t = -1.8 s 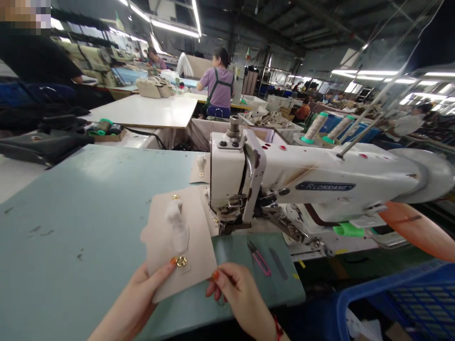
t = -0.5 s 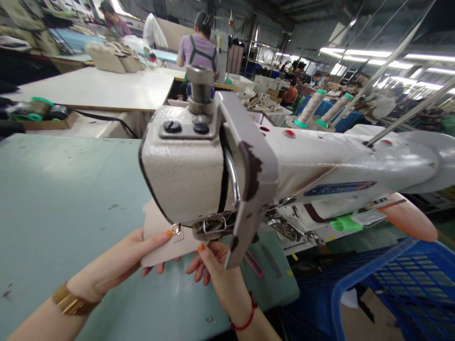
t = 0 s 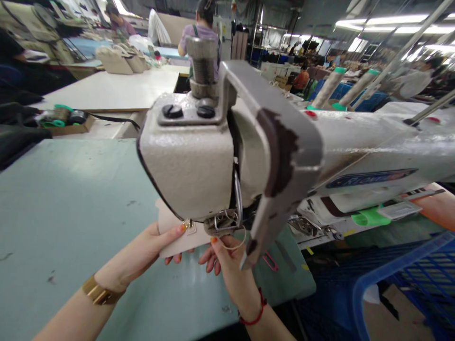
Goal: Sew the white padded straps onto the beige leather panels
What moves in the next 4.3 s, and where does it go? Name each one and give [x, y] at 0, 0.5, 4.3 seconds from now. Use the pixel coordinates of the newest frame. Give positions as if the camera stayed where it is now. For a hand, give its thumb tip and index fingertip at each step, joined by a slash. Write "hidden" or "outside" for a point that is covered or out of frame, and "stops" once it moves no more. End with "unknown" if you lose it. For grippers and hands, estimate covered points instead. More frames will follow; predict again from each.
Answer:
beige leather panel with white padded strap and gold buckles: [182, 233] [180, 234] [182, 256]
left hand: [185, 230]/[188, 240] [187, 227]/[186, 240] [185, 283]/[181, 253]
right hand: [214, 235]/[202, 261] [212, 233]/[196, 256] [236, 250]/[226, 253]

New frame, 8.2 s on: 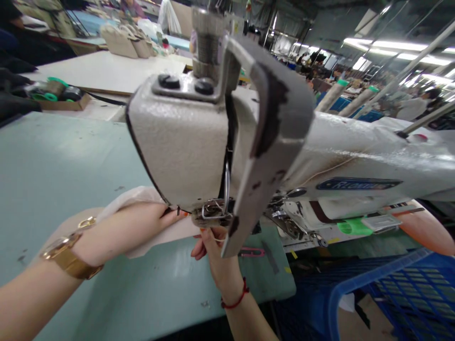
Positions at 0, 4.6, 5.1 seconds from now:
beige leather panel with white padded strap and gold buckles: [139, 223] [191, 284] [189, 292]
right hand: [203, 223]/[195, 244] [203, 263]/[206, 281] [203, 269]/[205, 287]

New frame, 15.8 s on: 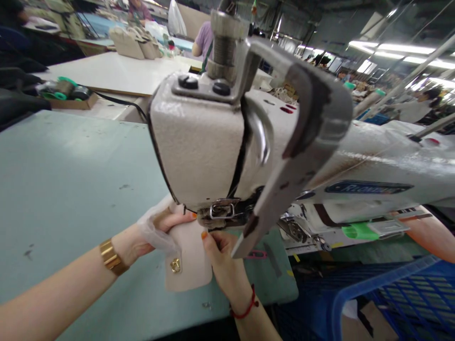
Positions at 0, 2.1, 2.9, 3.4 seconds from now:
beige leather panel with white padded strap and gold buckles: [185, 244] [197, 239] [189, 240] [178, 233]
right hand: [204, 232]/[208, 254] [224, 229]/[223, 238] [210, 230]/[208, 244] [204, 232]/[198, 248]

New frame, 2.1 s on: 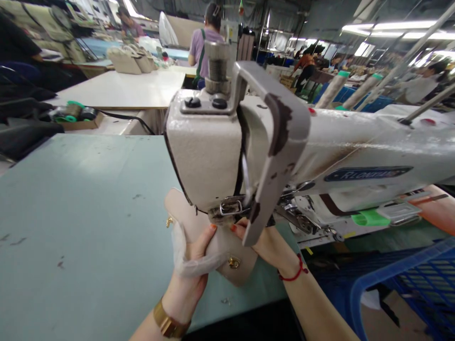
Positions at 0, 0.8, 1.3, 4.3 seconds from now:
beige leather panel with white padded strap and gold buckles: [210, 239] [203, 240] [192, 234] [184, 237]
left hand: [216, 223]/[204, 210] [211, 212]/[202, 209] unknown
right hand: [235, 227]/[235, 236] [221, 229]/[221, 242] [216, 231]/[212, 247] [218, 279]/[216, 287]

